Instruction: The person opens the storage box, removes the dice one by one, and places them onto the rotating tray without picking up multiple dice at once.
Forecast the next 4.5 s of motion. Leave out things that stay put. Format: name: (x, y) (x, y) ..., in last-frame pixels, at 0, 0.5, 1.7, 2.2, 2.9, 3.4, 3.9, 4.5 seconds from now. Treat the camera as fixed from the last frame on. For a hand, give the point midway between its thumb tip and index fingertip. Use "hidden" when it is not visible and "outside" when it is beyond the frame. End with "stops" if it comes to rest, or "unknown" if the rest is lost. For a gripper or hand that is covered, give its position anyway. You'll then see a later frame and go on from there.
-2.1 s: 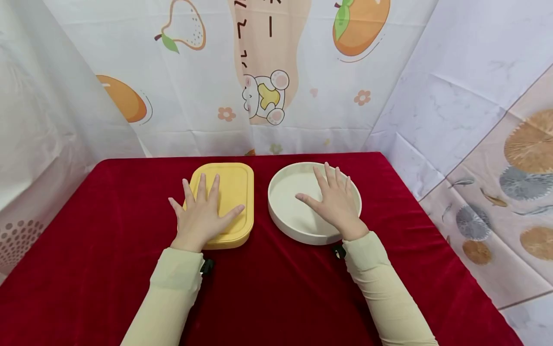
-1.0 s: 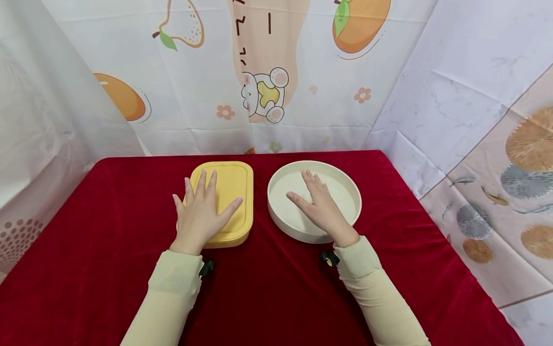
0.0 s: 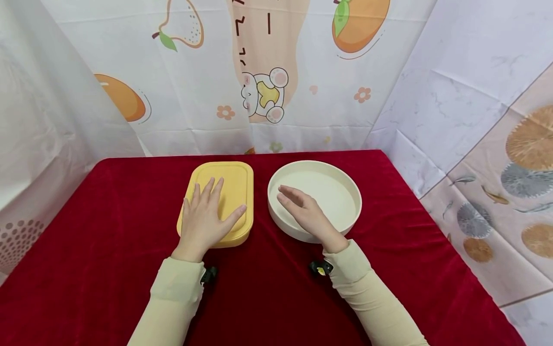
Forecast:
left hand: (230, 193) (227, 195) (243, 214) (242, 232) (237, 235) (238, 234) (238, 233) (235, 223)
right hand: (276, 191) (273, 197) (258, 212) (251, 220) (251, 227) stops

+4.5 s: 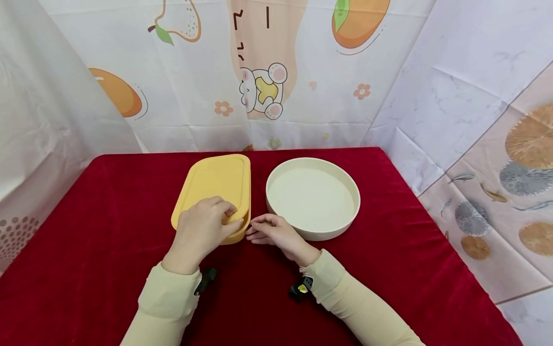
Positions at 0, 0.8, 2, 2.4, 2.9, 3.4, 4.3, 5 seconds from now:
yellow storage box lid: (214, 190) (206, 171) (154, 185) (155, 182) (152, 188) (152, 195) (155, 202) (154, 201)
left hand: (233, 221) (202, 188) (107, 174) (104, 185) (99, 201) (99, 217) (114, 242) (115, 224)

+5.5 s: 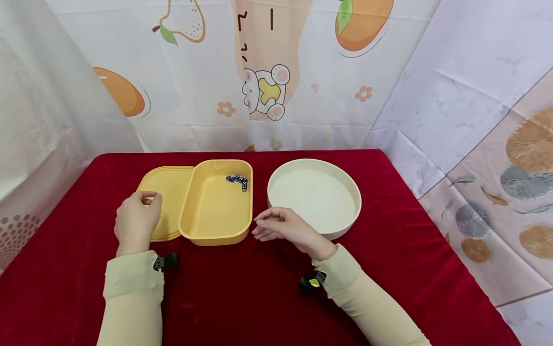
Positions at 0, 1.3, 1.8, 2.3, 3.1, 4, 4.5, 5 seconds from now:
left hand: (149, 195) (199, 143) (210, 141) (208, 140) (211, 153) (221, 168) (221, 175) (224, 179)
right hand: (253, 224) (316, 181) (339, 176) (354, 175) (360, 180) (352, 194) (351, 196) unknown

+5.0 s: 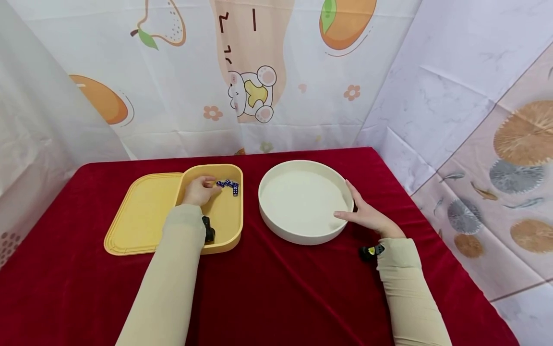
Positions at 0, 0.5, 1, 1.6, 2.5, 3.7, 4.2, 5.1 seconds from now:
small blue die: (219, 183) (219, 184) (220, 186) (220, 186) (225, 172) (281, 165) (296, 177) (315, 205)
left hand: (214, 184) (216, 185) (217, 189) (216, 189) (222, 173) (280, 166) (296, 179) (316, 208)

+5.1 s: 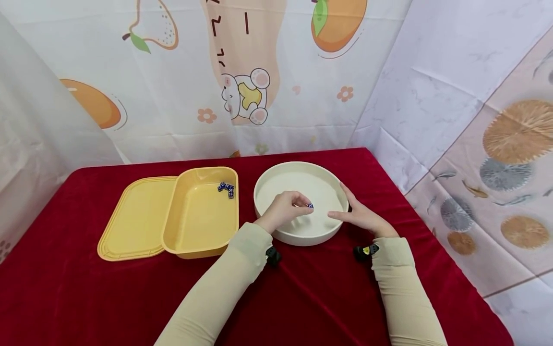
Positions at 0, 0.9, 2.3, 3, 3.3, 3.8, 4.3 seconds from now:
small blue die: (310, 206) (310, 219) stops
left hand: (311, 209) (310, 223) (316, 196) (291, 164) (273, 153) (243, 150) (222, 161)

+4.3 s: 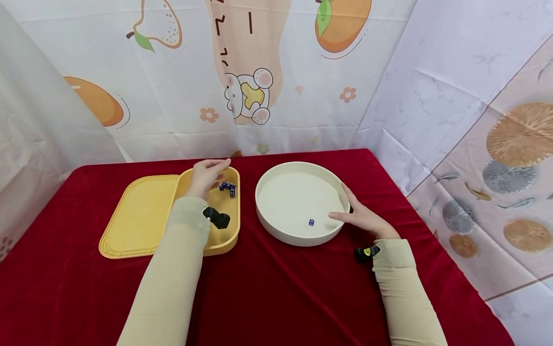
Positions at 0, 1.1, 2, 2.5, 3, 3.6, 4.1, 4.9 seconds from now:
small blue die: (221, 187) (221, 187) (221, 187) (221, 187) (221, 187) (222, 185) (224, 178) (233, 158)
left hand: (225, 160) (218, 182) (219, 190) (220, 190) (219, 189) (219, 185) (221, 178) (229, 157)

